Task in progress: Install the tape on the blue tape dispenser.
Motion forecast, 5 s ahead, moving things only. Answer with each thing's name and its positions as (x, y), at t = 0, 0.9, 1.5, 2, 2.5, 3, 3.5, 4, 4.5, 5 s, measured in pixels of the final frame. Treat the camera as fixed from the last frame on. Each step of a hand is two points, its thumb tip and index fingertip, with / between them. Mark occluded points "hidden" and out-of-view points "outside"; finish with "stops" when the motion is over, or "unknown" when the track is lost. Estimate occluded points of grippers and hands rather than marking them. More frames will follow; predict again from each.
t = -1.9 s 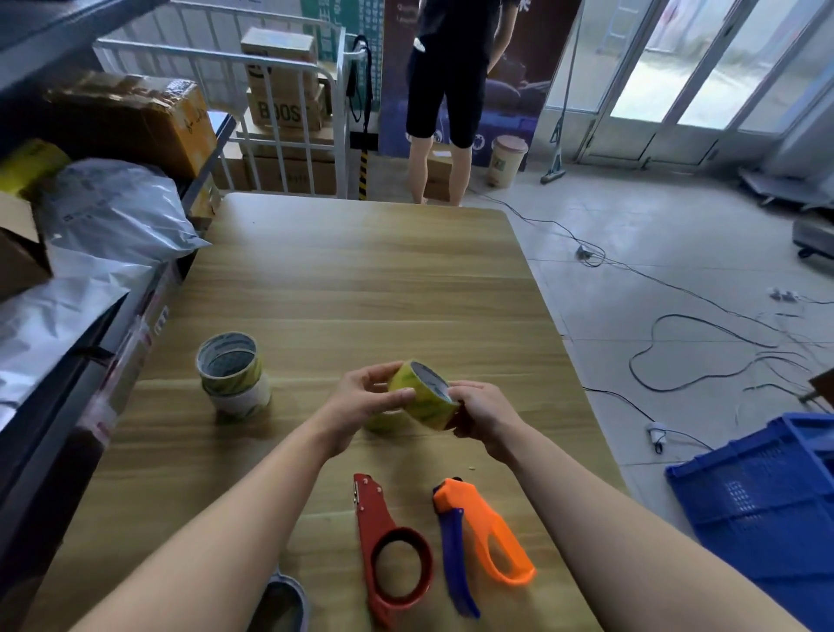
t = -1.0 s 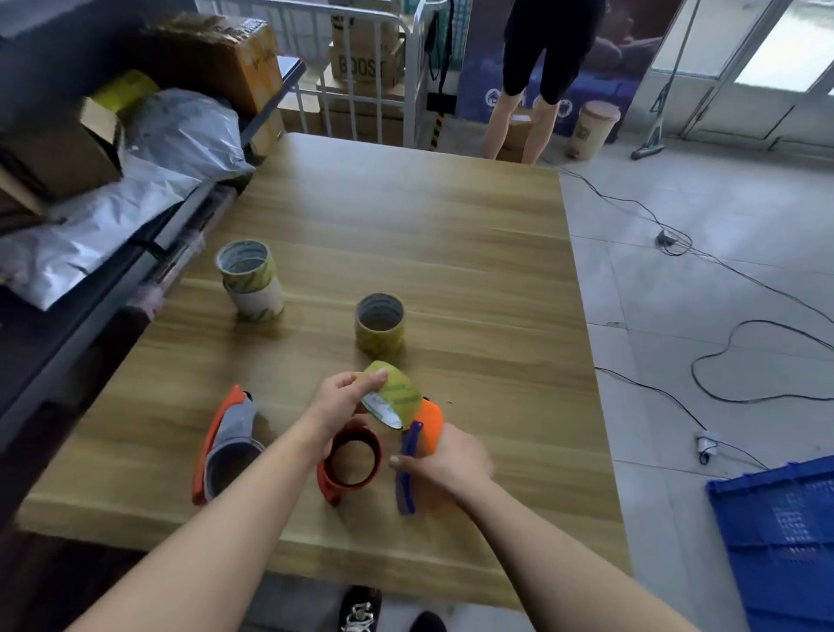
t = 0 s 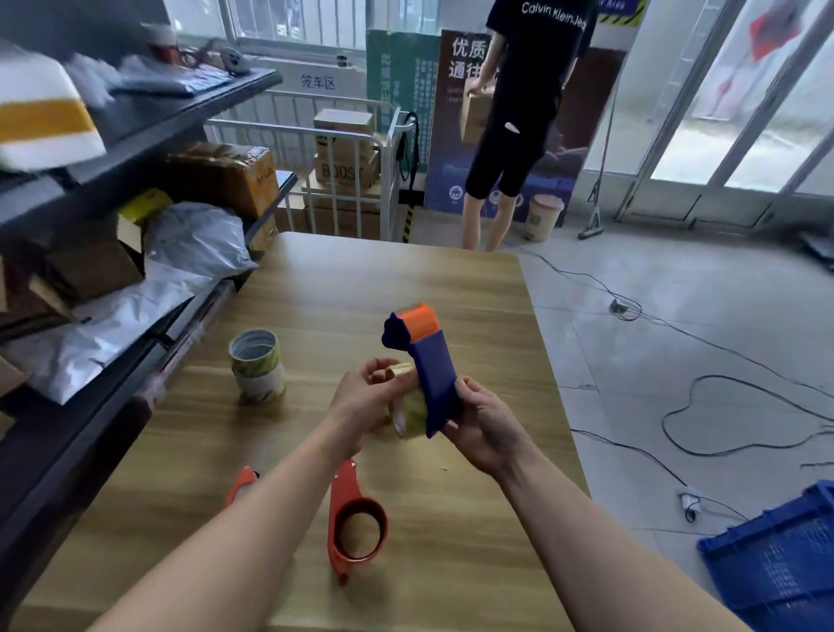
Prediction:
blue and orange tape dispenser: (429, 366) (444, 338) (433, 368) (422, 365) (419, 366) (412, 375) (410, 371) (408, 371) (407, 370) (415, 367)
yellowish clear tape roll: (407, 401) (409, 361) (399, 364) (407, 350) (414, 335) (408, 340) (413, 337) stops
left hand: (419, 373)/(405, 366) (398, 296)/(409, 329) (421, 326)/(420, 344) (400, 320)/(411, 341) (400, 321)/(411, 320) (406, 326)/(413, 321) (408, 365)/(419, 319) (412, 334)/(413, 327) (411, 324)/(420, 329) (413, 355)/(418, 318)
right hand: (452, 383)/(438, 381) (435, 353)/(415, 348) (419, 417)/(401, 379) (393, 409)/(392, 375) (395, 408)/(395, 371) (392, 415)/(391, 373) (392, 407)/(392, 358) (391, 404)/(394, 360) (391, 403)/(395, 361) (397, 405)/(399, 357)

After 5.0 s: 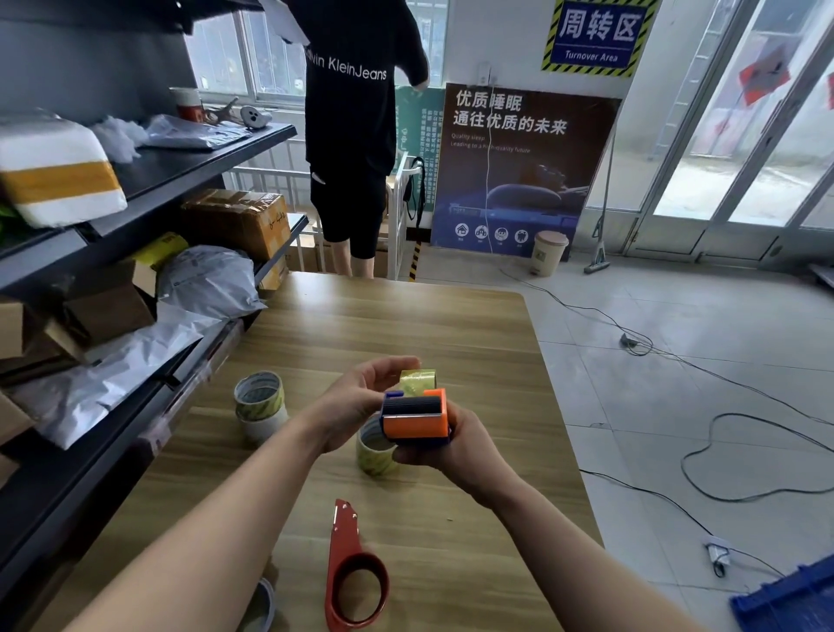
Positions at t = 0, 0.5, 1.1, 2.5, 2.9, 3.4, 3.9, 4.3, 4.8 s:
blue and orange tape dispenser: (416, 417) (403, 418) (403, 416) (414, 412) (419, 411) (417, 421) (415, 426) (406, 437) (433, 408)
yellowish clear tape roll: (417, 383) (407, 381) (407, 376) (415, 377) (419, 377) (415, 387) (412, 392) (392, 404) (388, 438)
left hand: (413, 405)/(419, 365) (410, 355)/(416, 388) (402, 351)/(408, 386) (408, 360)/(415, 380) (409, 392)/(423, 365) (421, 365)/(417, 380) (408, 379)/(408, 386) (374, 355)/(378, 371) (348, 383)/(367, 378)
right hand: (397, 458)/(400, 407) (386, 459)/(389, 409) (382, 457)/(385, 403) (388, 456)/(390, 410) (397, 456)/(395, 410) (394, 472)/(393, 426) (394, 479)/(391, 435) (391, 491)/(382, 438) (406, 447)/(389, 425)

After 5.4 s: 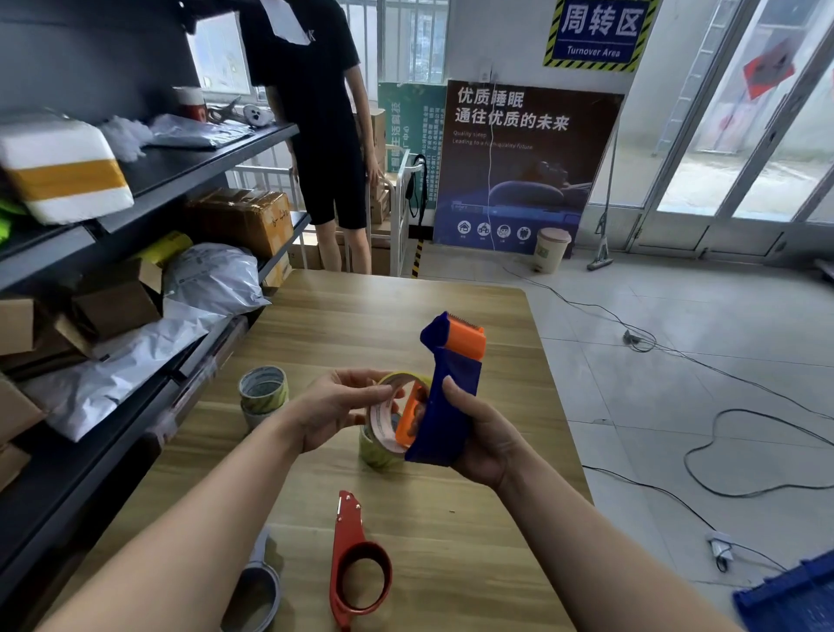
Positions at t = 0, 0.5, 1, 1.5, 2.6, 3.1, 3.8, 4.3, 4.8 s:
blue and orange tape dispenser: (446, 388) (448, 376) (451, 373) (454, 379) (480, 390) (462, 369) (416, 380) (397, 397) (401, 386)
yellowish clear tape roll: (395, 413) (385, 391) (373, 370) (407, 375) (427, 382) (424, 381) (412, 368) (404, 358) (403, 352)
left hand: (397, 395)/(402, 385) (382, 373)/(385, 357) (380, 352)/(363, 337) (405, 379)/(419, 340) (450, 380)/(421, 332) (453, 387)/(432, 331) (399, 358)/(413, 358) (394, 372)/(398, 372) (388, 346)/(388, 346)
right hand: (443, 397)/(412, 392) (435, 362)/(428, 360) (489, 331)/(422, 349) (466, 360)/(440, 360) (462, 368)/(419, 371) (476, 359)/(432, 371) (404, 436)/(396, 389) (378, 443)/(390, 380) (378, 429)/(391, 393)

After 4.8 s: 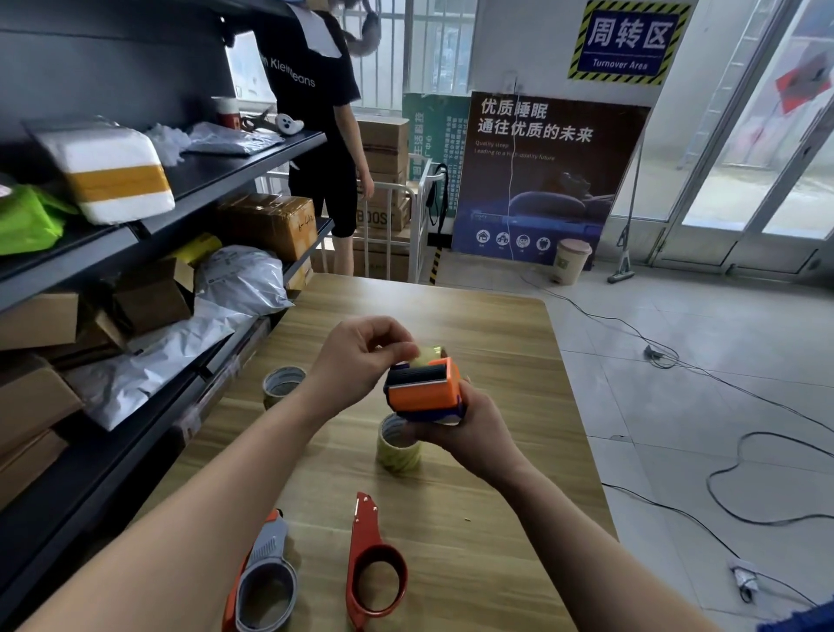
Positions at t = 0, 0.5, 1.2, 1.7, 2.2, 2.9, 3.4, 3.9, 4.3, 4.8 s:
blue and orange tape dispenser: (425, 391) (430, 391) (417, 388) (409, 392) (411, 396) (426, 422) (438, 429) (448, 432) (444, 433) (457, 435)
left hand: (414, 351)/(416, 351) (416, 340)/(418, 340) (396, 334)/(396, 339) (410, 336)/(404, 340) (372, 293)/(376, 300) (378, 261)/(379, 267) (382, 258)/(384, 265) (405, 268)/(410, 274) (386, 244)/(394, 253) (420, 278)/(423, 282)
right hand: (402, 432)/(415, 398) (405, 432)/(414, 408) (405, 430)/(415, 408) (391, 431)/(406, 412) (399, 429)/(408, 425) (417, 450)/(416, 453) (429, 457)/(424, 457) (441, 460)/(437, 460) (433, 459)/(433, 462) (443, 453)/(446, 464)

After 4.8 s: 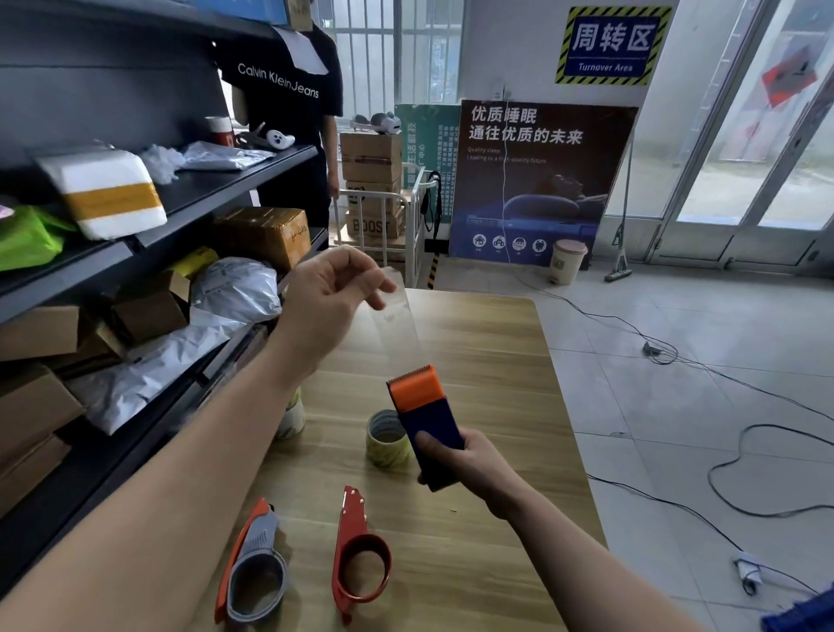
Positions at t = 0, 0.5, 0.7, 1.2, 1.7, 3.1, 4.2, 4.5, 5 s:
blue and orange tape dispenser: (426, 421) (444, 411) (443, 406) (441, 418) (463, 446) (448, 575) outside stops
left hand: (378, 274)/(381, 278) (432, 383)/(438, 380) (444, 418)/(448, 410) (457, 479)/(454, 481) (447, 526)/(460, 509) (442, 605)/(444, 582) outside outside outside
right hand: (411, 437)/(417, 449) (441, 414)/(437, 418) (445, 417)/(437, 419) (462, 442)/(440, 447) (467, 511)/(457, 479) outside outside outside outside

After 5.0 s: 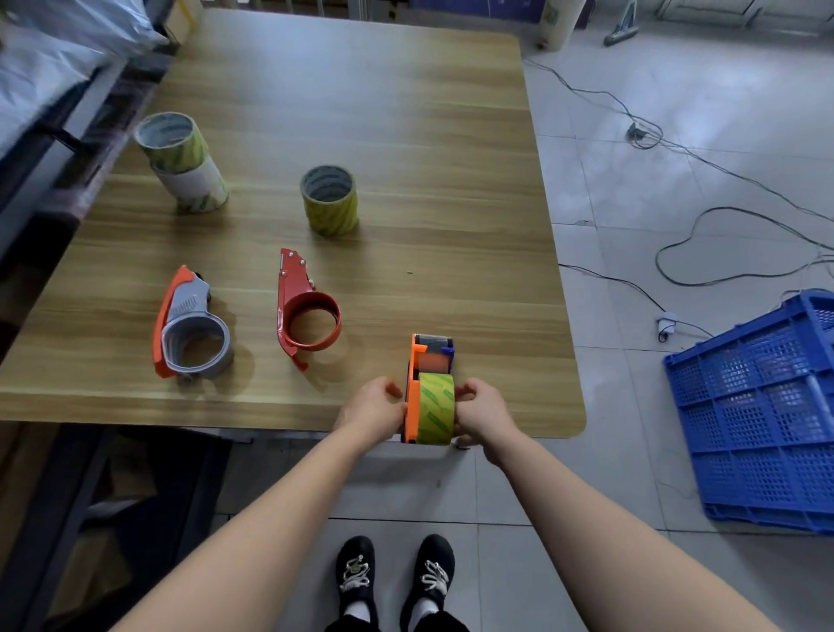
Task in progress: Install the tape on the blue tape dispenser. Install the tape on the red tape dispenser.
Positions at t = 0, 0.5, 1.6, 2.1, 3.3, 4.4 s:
red tape dispenser: (305, 310) (305, 310) (305, 310) (275, 281) (350, 129) (375, 122)
yellowish clear tape roll: (328, 192) (328, 192) (328, 192) (328, 192) (328, 192) (330, 127)
left hand: (406, 403)/(405, 399) (424, 428)/(437, 383) (276, 332)/(278, 323) (267, 302)/(272, 293) (343, 129)/(340, 127) (337, 141)/(336, 140)
right hand: (442, 408)/(444, 400) (432, 422)/(431, 380) (344, 332)/(345, 315) (272, 308)/(308, 312) (380, 149)/(342, 166) (438, 127)/(374, 145)

